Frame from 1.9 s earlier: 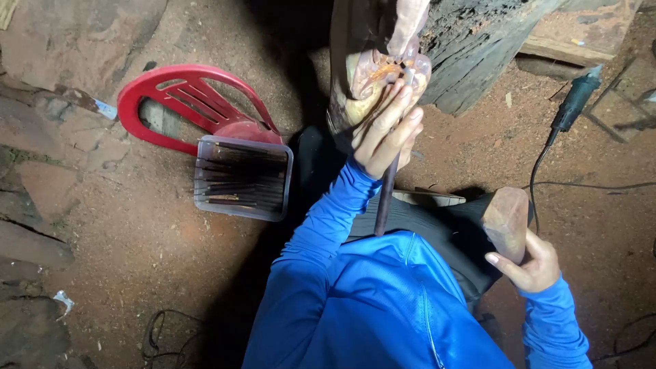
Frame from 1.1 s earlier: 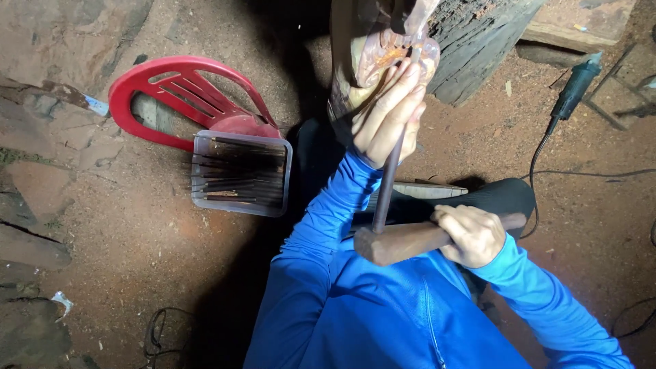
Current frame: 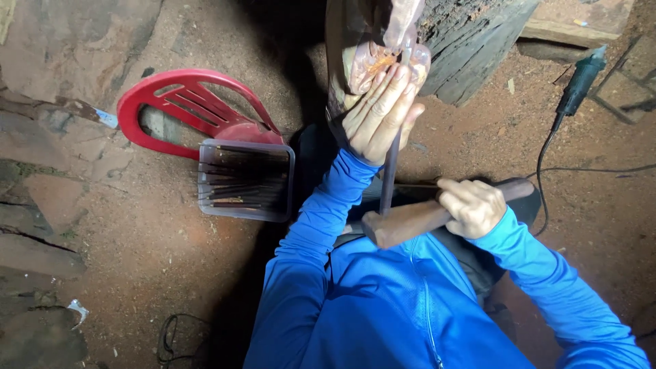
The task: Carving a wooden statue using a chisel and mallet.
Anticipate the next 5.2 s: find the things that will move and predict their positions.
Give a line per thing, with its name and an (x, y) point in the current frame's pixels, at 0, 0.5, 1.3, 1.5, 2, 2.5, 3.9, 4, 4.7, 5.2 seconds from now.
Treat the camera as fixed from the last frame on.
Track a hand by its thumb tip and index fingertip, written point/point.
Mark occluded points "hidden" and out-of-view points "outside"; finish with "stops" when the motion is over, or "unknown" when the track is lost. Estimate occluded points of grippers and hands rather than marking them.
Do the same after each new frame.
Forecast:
long dark chisel: (394, 149) (405, 143) (408, 144) (410, 144) (417, 142) hidden (444, 143) (445, 140) (459, 139) (446, 139)
wooden mallet: (436, 213) (451, 207) (463, 229) (434, 240) (442, 207) (436, 217) (474, 257) (476, 254) (476, 205) (470, 199)
left hand: (421, 101)/(413, 85) (436, 106)/(429, 83) (421, 106)/(425, 91) (377, 119)/(384, 98) (429, 99)/(425, 84) (432, 94)/(426, 79) (466, 184)/(444, 145) (467, 187)/(445, 144) (484, 191)/(454, 145) (473, 184)/(443, 143)
right hand: (452, 214)/(445, 199) (452, 206)/(459, 196) (463, 230)/(470, 214) (461, 231)/(450, 206) (454, 205)/(450, 193) (470, 209)/(446, 184) (464, 239)/(479, 237) (466, 237)/(482, 233) (486, 168)/(492, 178) (485, 165)/(494, 172)

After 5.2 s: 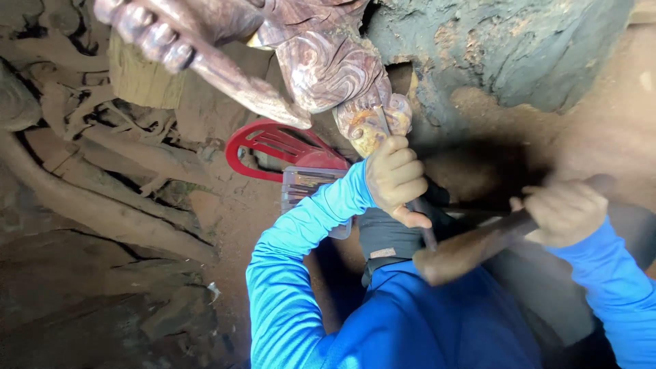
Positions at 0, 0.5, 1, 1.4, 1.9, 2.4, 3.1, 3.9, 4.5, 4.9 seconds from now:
long dark chisel: (408, 184) (384, 185) (389, 181) (391, 179) (384, 190) (385, 187) (383, 180) (385, 181) (367, 192) (368, 188)
wooden mallet: (497, 236) (509, 244) (501, 253) (494, 256) (499, 242) (510, 232) (509, 229) (502, 253) (477, 259) (482, 249)
left hand: (427, 228)/(413, 187) (398, 221)/(396, 189) (408, 224)/(401, 191) (411, 219)/(400, 190) (402, 225)/(394, 199) (402, 222)/(396, 195) (409, 217)/(395, 189) (399, 211)/(397, 193) (378, 223)/(378, 202) (379, 217)/(378, 199)
right hand: (514, 200)/(529, 207) (527, 213)/(530, 215) (511, 227)/(527, 237) (507, 228)/(526, 240) (507, 210)/(528, 219) (531, 217)/(539, 207) (535, 214)/(544, 210) (516, 224)/(533, 237) (487, 227)/(502, 237) (499, 221)/(506, 223)

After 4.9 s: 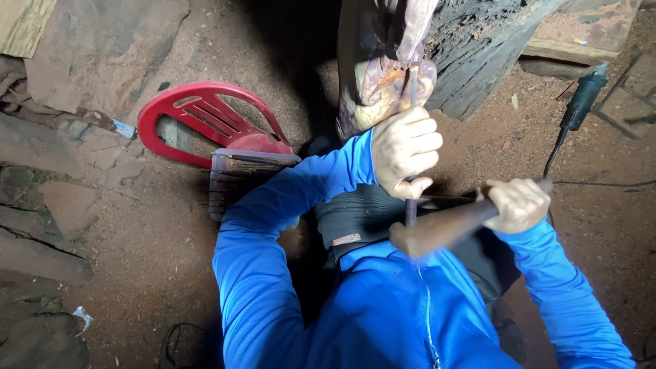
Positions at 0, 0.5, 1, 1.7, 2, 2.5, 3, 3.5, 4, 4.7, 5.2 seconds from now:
long dark chisel: (412, 149) (406, 141) (408, 138) (423, 146) (424, 149) (434, 141) (433, 143) (439, 146) (443, 143) (466, 143) (452, 135)
wooden mallet: (466, 219) (457, 211) (467, 210) (474, 206) (469, 218) (468, 223) (456, 211) (460, 210) (470, 211) (479, 212) (448, 191)
left hand: (431, 178)/(418, 162) (422, 170)/(411, 155) (424, 163)/(413, 152) (454, 172)/(437, 155) (455, 177)/(431, 161) (461, 167)/(435, 158) (463, 159)/(436, 154) (481, 163)/(444, 161) (477, 162)/(450, 152) (491, 147)/(474, 143) (475, 140)/(459, 145)
right hand: (482, 192)/(488, 194) (475, 192)/(480, 189) (482, 191)/(493, 190) (488, 179)/(498, 186) (478, 189)/(495, 201) (480, 188)/(498, 200) (480, 174)/(484, 169) (469, 179)/(479, 185) (475, 180)/(486, 188) (479, 167)/(492, 172) (484, 167)/(473, 151)

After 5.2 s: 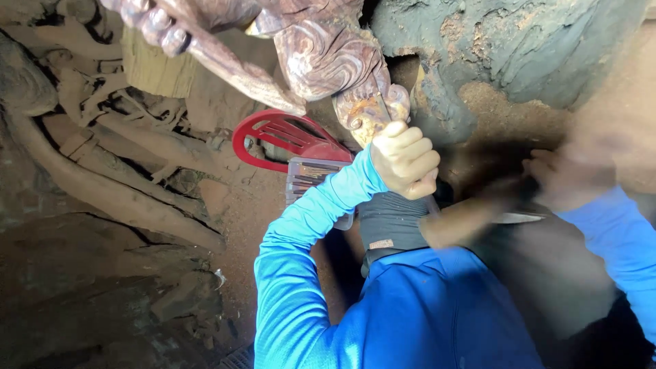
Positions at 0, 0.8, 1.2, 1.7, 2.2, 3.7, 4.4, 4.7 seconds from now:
long dark chisel: (408, 159) (412, 192) (415, 181) (411, 179) (399, 181) (401, 185) (411, 183) (405, 181)
wooden mallet: (492, 205) (547, 312) (534, 331) (525, 331) (584, 326) (567, 331) (566, 309) (559, 310)
left hand: (432, 164)/(418, 168) (425, 225)/(425, 191) (422, 219)/(446, 185) (419, 217)/(435, 178) (404, 216)/(410, 172) (404, 225)/(416, 179) (417, 225)/(425, 185) (408, 221)/(423, 181)
right hand: (541, 179)/(526, 160) (502, 251)/(511, 263) (487, 269)/(495, 284) (479, 270)/(491, 283) (491, 242)/(504, 256) (495, 239)/(502, 251) (484, 242)/(511, 254) (487, 246)/(507, 254)

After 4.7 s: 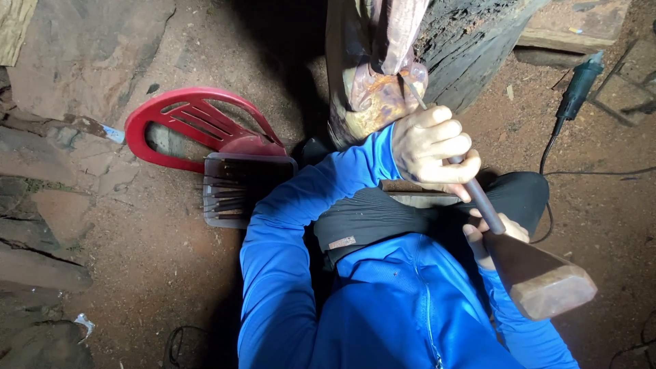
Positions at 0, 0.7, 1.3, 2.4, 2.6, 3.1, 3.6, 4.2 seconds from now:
long dark chisel: (456, 161) (440, 171) (446, 166) (433, 171) (434, 173) (460, 175) (519, 162) (523, 150)
wooden mallet: (530, 269) (491, 264) (496, 267) (489, 269) (481, 269) (487, 276) (519, 260) (575, 245)
left hand: (469, 204)/(475, 160) (448, 217)/(456, 173) (456, 211)/(461, 166) (435, 216)/(447, 171) (432, 219)/(443, 171) (467, 219)/(460, 164) (529, 154)/(551, 160) (537, 146)/(568, 144)
right hand: (462, 225)/(475, 229) (469, 212)/(479, 221) (474, 215)/(479, 230) (477, 208)/(481, 227) (474, 208)/(480, 227) (472, 215)/(480, 232) (481, 216)/(492, 225) (494, 223)/(502, 208)

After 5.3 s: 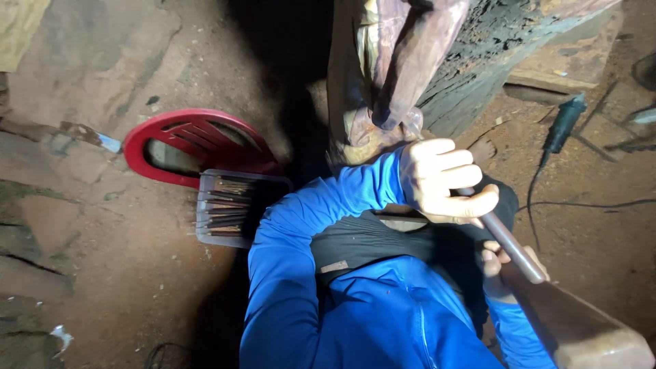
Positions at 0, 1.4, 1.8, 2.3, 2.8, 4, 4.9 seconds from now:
long dark chisel: (474, 200) (505, 198) (495, 199) (483, 212) (435, 189) (436, 184) (443, 198)
wooden mallet: (564, 318) (505, 293) (483, 279) (478, 273) (466, 277) (454, 236) (460, 239)
left hand: (483, 222)/(495, 191) (515, 208)/(516, 184) (507, 205)/(495, 180) (496, 215)/(503, 216) (452, 240)/(438, 201) (463, 229)/(437, 194) (473, 246)/(445, 206)
right hand: (486, 252)/(491, 253) (469, 256)/(479, 261) (463, 256)/(463, 243) (453, 248)/(453, 260) (451, 262)/(462, 259) (474, 198)/(484, 195) (460, 197)/(471, 204)

